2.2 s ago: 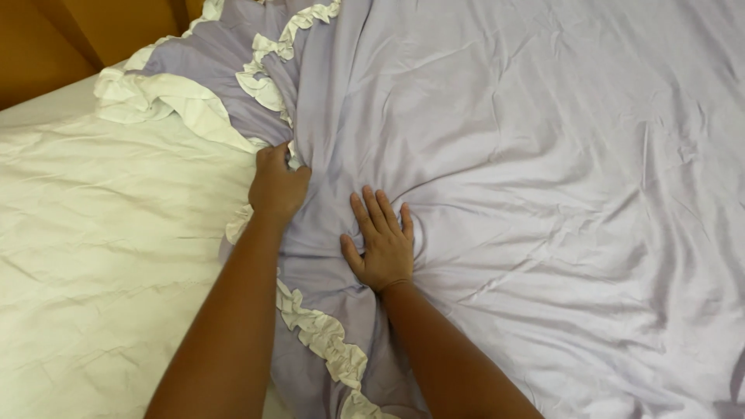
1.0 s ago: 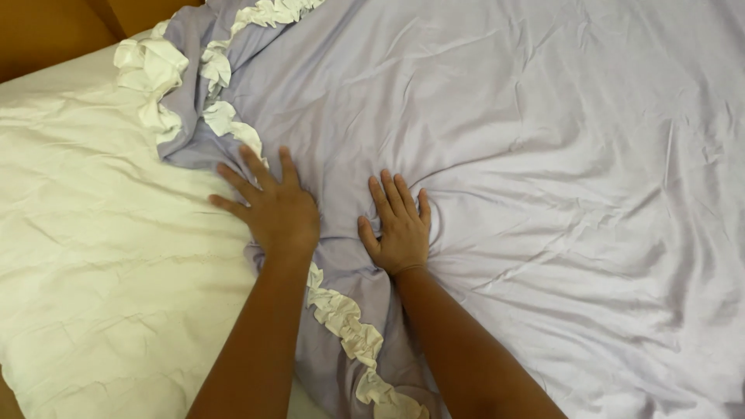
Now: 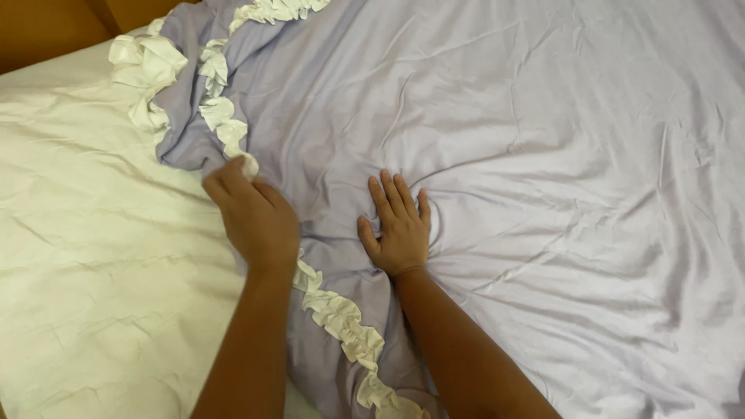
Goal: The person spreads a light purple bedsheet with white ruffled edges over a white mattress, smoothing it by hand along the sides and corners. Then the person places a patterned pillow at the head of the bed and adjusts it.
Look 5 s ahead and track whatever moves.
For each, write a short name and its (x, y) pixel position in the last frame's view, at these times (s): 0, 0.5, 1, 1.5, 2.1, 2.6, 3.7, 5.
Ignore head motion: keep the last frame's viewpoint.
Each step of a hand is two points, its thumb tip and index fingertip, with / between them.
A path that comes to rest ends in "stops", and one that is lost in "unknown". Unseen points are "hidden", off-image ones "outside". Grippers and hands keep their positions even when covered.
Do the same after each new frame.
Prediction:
light purple bedsheet with white ruffles: (483, 180) (461, 173) (448, 181) (419, 169) (428, 157) (406, 161) (460, 208) (593, 279)
left hand: (264, 177)/(247, 156) (265, 201)/(240, 157) (272, 209)/(242, 168) (194, 152)/(151, 122) (168, 127)/(161, 117) (203, 168)/(165, 129) (322, 196)/(283, 161) (418, 247)/(406, 201)
right hand: (362, 219)/(374, 178) (356, 222)/(364, 181) (286, 191)/(294, 142) (267, 198)/(261, 154) (270, 212)/(263, 168) (275, 227)/(269, 182) (429, 273)/(441, 227) (462, 312)/(470, 262)

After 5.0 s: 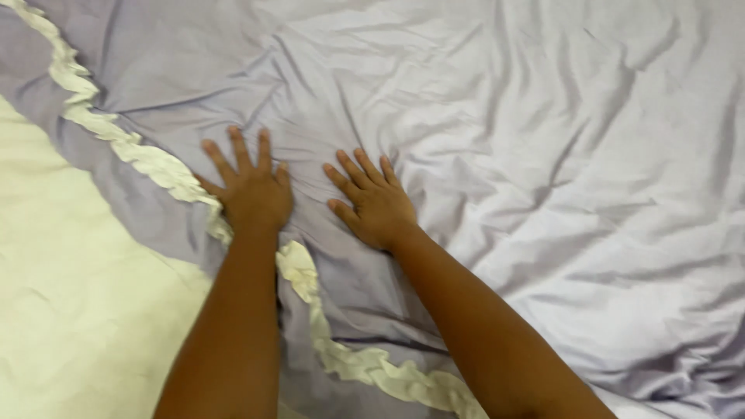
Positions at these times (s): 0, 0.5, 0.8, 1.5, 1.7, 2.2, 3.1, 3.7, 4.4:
light purple bedsheet with white ruffles: (419, 151) (478, 208) (478, 232) (468, 241) (454, 232) (450, 219) (492, 224) (512, 255) (505, 281)
left hand: (287, 168)/(265, 132) (372, 270)/(349, 230) (399, 329)/(402, 311) outside/(445, 374) outside/(439, 358) (420, 382)/(431, 338) (416, 405)/(439, 343) outside/(462, 366) outside
right hand: (328, 203)/(327, 164) (459, 301)/(469, 252) (494, 327)/(499, 323) (520, 411)/(517, 374) (507, 413)/(536, 354) (486, 409)/(526, 348) (495, 416)/(537, 357) outside outside

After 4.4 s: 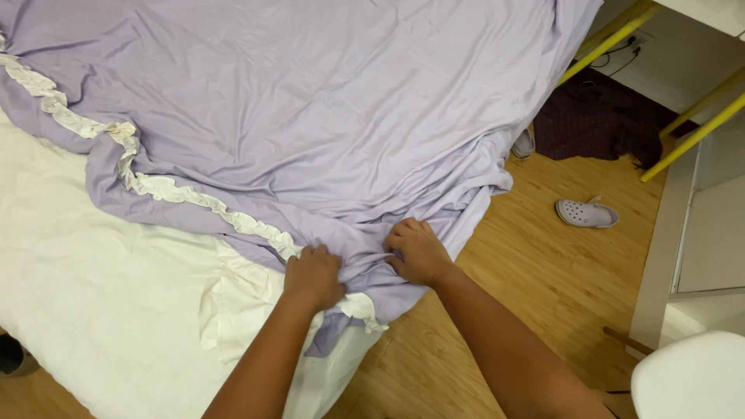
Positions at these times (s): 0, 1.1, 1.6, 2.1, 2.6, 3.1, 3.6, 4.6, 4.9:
light purple bedsheet with white ruffles: (285, 111) (292, 123) (288, 125) (283, 124) (281, 123) (273, 133) (254, 136) (250, 130) (251, 128)
left hand: (350, 293)/(338, 260) (269, 263)/(258, 246) (269, 277)/(276, 250) (279, 276)/(297, 246) (273, 285)/(290, 247) (265, 287)/(300, 247) (268, 288)/(270, 249) (268, 294)/(264, 291) (278, 312)/(297, 264)
right hand: (389, 262)/(389, 251) (388, 272)/(389, 261) (358, 270)/(366, 253) (308, 287)/(349, 250) (307, 290)/(358, 250) (306, 290)/(359, 252) (262, 317)/(314, 274) (330, 343)/(329, 333) (321, 367)/(329, 340)

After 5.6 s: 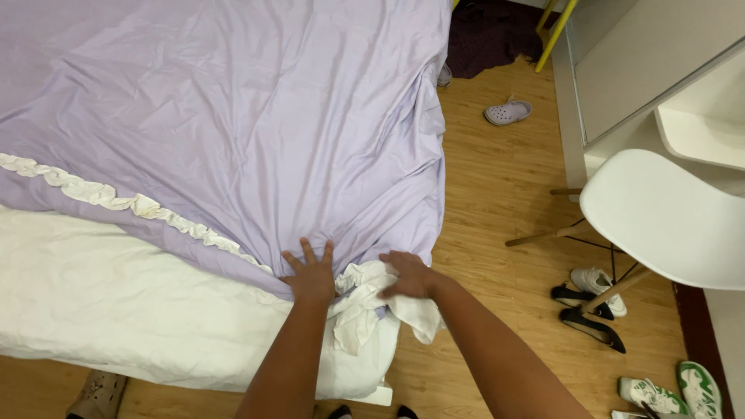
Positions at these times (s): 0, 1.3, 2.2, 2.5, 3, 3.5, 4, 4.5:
light purple bedsheet with white ruffles: (233, 122) (232, 122) (240, 114) (248, 120) (246, 129) (256, 129) (257, 131) (251, 135)
left hand: (336, 291)/(330, 241) (335, 255)/(335, 236) (323, 258)/(321, 253) (325, 270)/(313, 271) (322, 290)/(339, 247) (311, 265)/(319, 255) (296, 264)/(297, 255) (271, 266)/(227, 238)
right hand: (381, 299)/(381, 255) (375, 276)/(383, 236) (392, 265)/(386, 250) (377, 289)/(366, 279) (395, 278)/(391, 250) (403, 267)/(397, 263) (390, 272)/(383, 252) (349, 301)/(355, 232)

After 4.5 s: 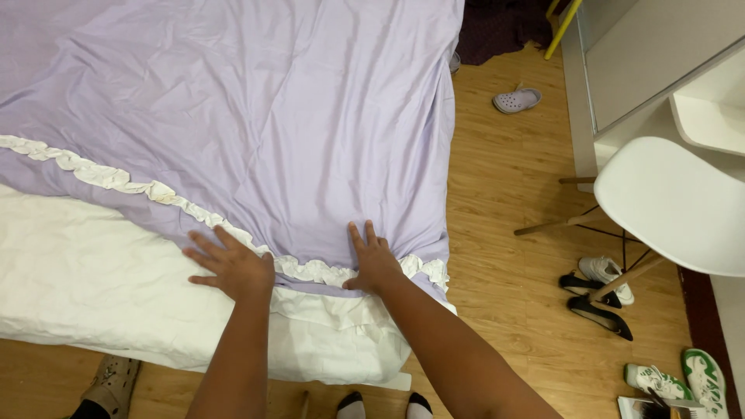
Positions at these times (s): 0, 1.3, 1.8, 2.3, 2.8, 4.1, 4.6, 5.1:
light purple bedsheet with white ruffles: (244, 122) (239, 123) (238, 129) (239, 130) (237, 132) (297, 127) (297, 130) (299, 124)
left hand: (266, 257)/(221, 228) (222, 250)/(197, 251) (183, 292)/(158, 304) (187, 297)/(190, 287) (327, 252)/(296, 219) (409, 194)/(368, 175) (403, 194)/(357, 164) (400, 192)/(354, 161)
right hand: (346, 293)/(352, 222) (323, 279)/(355, 224) (330, 286)/(357, 225) (342, 287)/(363, 223) (344, 289)/(362, 226) (444, 188)/(447, 190) (445, 186)/(450, 188) (438, 157)/(467, 144)

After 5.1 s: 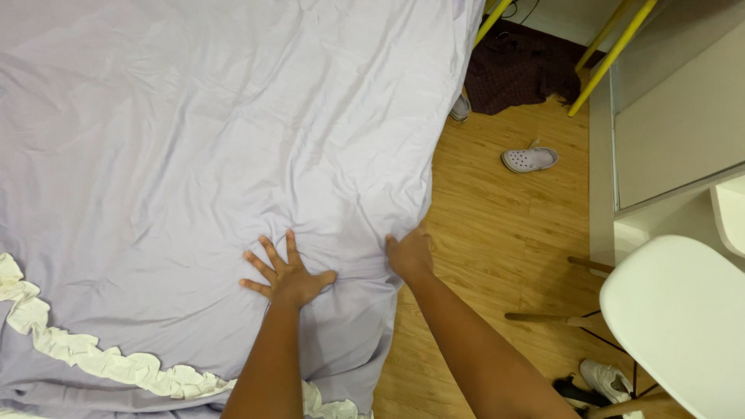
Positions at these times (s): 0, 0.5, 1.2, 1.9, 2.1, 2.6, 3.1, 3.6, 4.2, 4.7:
light purple bedsheet with white ruffles: (215, 186) (226, 183) (211, 135) (211, 135) (211, 135) (211, 135) (211, 135) (211, 135) outside outside
left hand: (335, 278)/(286, 233) (338, 276)/(290, 232) (369, 216)/(352, 184) (405, 81)/(392, 50) (413, 48)/(401, 16) (429, 6)/outside outside outside outside outside
right hand: (390, 238)/(429, 224) (394, 246)/(416, 207) (412, 224)/(437, 182) (433, 95)/(452, 59) (437, 58)/(456, 23) (454, 12)/outside outside outside outside outside

